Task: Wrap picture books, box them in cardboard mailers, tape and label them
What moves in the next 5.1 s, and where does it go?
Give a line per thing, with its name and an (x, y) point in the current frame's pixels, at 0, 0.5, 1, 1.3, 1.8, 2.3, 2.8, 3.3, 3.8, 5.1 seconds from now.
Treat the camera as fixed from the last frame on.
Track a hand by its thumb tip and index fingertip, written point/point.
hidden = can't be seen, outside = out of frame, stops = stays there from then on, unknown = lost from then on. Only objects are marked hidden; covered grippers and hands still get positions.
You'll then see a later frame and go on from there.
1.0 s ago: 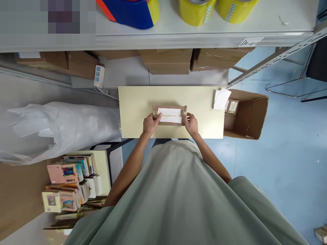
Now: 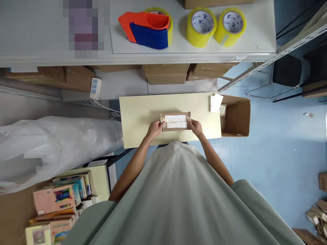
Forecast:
white adhesive label: (217, 103) (217, 103) (217, 103) (217, 103) (217, 103) (215, 102) (215, 103) (216, 103) (222, 94) (219, 96)
left hand: (165, 122)/(160, 128) (165, 126)/(165, 124) (163, 130)/(166, 126) (160, 127)/(161, 122) (191, 117)/(192, 114) (206, 121)/(208, 120) (209, 117)/(211, 117) (209, 114)/(210, 110) (216, 113)/(214, 102) (218, 112)/(213, 100)
right hand: (187, 118)/(191, 126) (189, 127)/(190, 126) (189, 127)/(189, 123) (197, 125)/(195, 122) (214, 111)/(212, 104) (217, 112)/(211, 108) (215, 111)/(211, 113) (217, 101)/(217, 105) (227, 89)/(225, 94) (223, 91)/(222, 97)

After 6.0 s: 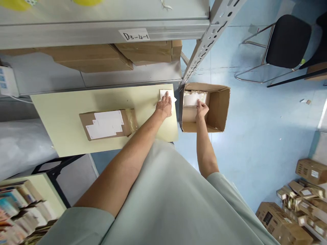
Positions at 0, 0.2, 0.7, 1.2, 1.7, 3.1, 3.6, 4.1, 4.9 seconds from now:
white adhesive label: (192, 100) (191, 101) (157, 124) (96, 152) (17, 172) outside (13, 183) (10, 182) outside
left hand: (172, 113)/(171, 96) (170, 112)/(170, 97) (140, 139)/(139, 126) (69, 184)/(77, 178) outside (12, 204)/(26, 196) (31, 193)/(37, 191) (26, 186)/(30, 187) (38, 151)/(44, 149)
right hand: (198, 97)/(197, 104) (200, 100)/(198, 107) (172, 120)/(172, 122) (122, 143)/(130, 141) (52, 160)/(73, 152) outside outside/(36, 188) outside/(26, 188) outside/(4, 185)

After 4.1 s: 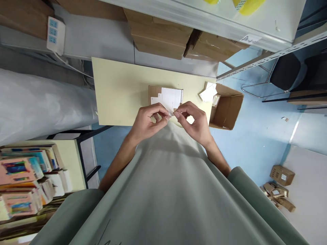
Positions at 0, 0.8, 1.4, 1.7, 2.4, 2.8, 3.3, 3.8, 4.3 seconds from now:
white adhesive label: (170, 110) (136, 101) (119, 106) (124, 105) (161, 100) (183, 103) (177, 103) (178, 106) (175, 110)
white label backing paper: hidden (133, 101) (46, 72) hidden hidden hidden hidden hidden hidden
left hand: (171, 117)/(168, 119) (123, 105)/(125, 105) (50, 76)/(40, 77) unknown
right hand: (173, 114)/(174, 117) (147, 107)/(153, 114) (121, 110)/(133, 116) (127, 109)/(139, 114) (159, 109)/(158, 112) (170, 116)/(171, 114) (196, 108)/(193, 111) (191, 107)/(189, 111) (188, 110)/(186, 114)

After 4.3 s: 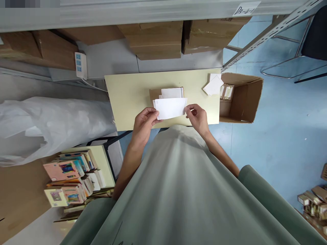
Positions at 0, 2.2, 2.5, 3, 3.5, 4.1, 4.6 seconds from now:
white adhesive label: (171, 108) (169, 102) (169, 102) (169, 103) (169, 102) (167, 103) (166, 103)
left hand: (159, 112)/(156, 113) (159, 101)/(158, 102) stops
right hand: (185, 107)/(186, 111) (180, 100)/(179, 103) (180, 100)/(179, 103) (179, 100)/(179, 102) (179, 106)/(179, 105) (170, 104)/(170, 104) (164, 98)/(167, 100)

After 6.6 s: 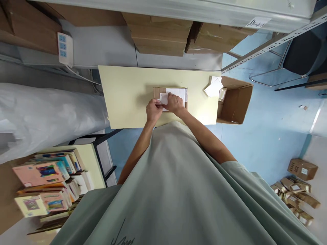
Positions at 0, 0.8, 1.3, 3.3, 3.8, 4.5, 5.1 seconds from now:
small taped cardboard mailer box: (171, 98) (171, 98) (171, 98) (169, 100) (195, 116) (202, 119) (216, 133)
white adhesive label: (167, 100) (169, 100) (169, 100) (167, 103) (197, 107) hidden hidden
left hand: (160, 106)/(160, 103) (167, 106)/(169, 106) (166, 107)/(168, 108) (158, 106)/(156, 109) (182, 109)/(180, 110) (194, 115)/(189, 117) (203, 138)/(199, 135)

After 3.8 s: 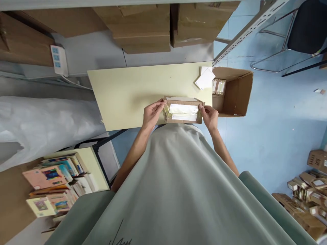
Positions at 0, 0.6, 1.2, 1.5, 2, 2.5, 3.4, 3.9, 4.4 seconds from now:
small taped cardboard mailer box: (184, 110) (193, 113) (206, 125) (211, 130) (242, 123) (256, 114) (253, 107) (238, 100) (230, 91)
left hand: (166, 103)/(166, 105) (182, 109)/(179, 112) (188, 132)/(186, 129) (198, 142)/(195, 135) (249, 124)/(236, 122) (264, 106)/(253, 108) (259, 94)/(247, 100) (237, 95)/(235, 93) (237, 88)/(237, 84)
right hand: (200, 104)/(199, 111) (210, 110)/(205, 111) (227, 128)/(228, 135) (233, 133)/(233, 139) (263, 124)/(257, 132) (273, 115)/(261, 118) (267, 109)/(264, 118) (245, 105)/(247, 109) (230, 98)/(231, 97)

